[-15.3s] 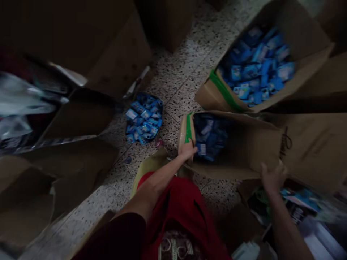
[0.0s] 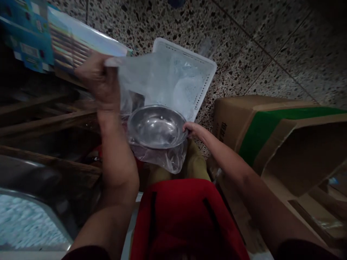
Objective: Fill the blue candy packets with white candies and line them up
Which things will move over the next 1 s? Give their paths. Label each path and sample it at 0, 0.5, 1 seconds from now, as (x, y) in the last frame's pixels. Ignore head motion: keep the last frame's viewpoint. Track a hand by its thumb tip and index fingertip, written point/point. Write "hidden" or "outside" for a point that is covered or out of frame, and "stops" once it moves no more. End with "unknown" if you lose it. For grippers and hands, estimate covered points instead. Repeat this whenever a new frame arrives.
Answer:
steel bowl with red outside: hidden (179, 107) (173, 82)
clear plastic bag: (146, 94) (149, 104) (151, 109)

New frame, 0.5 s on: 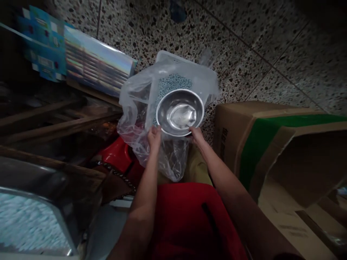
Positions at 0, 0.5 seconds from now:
steel bowl with red outside: (180, 113) (175, 90)
right hand: (187, 130)/(188, 125) (194, 106)/(194, 95)

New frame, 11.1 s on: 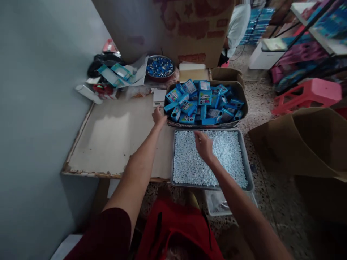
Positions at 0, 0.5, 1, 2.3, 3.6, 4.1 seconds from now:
blue candy packet: hidden (161, 107) (173, 126) (189, 152) (191, 144) (188, 141)
blue candy packet: hidden hidden (184, 125) (189, 157) (191, 149) (188, 146)
left hand: (167, 117)/(162, 107) (164, 108)/(159, 105) (177, 133)/(170, 121) (184, 158)/(187, 151) (189, 151)/(193, 140) (183, 148)/(187, 140)
right hand: (196, 137)/(192, 133) (179, 113)/(175, 113) (179, 123)/(187, 125) (213, 150)/(217, 147) (207, 140)/(198, 138) (208, 136)/(208, 134)

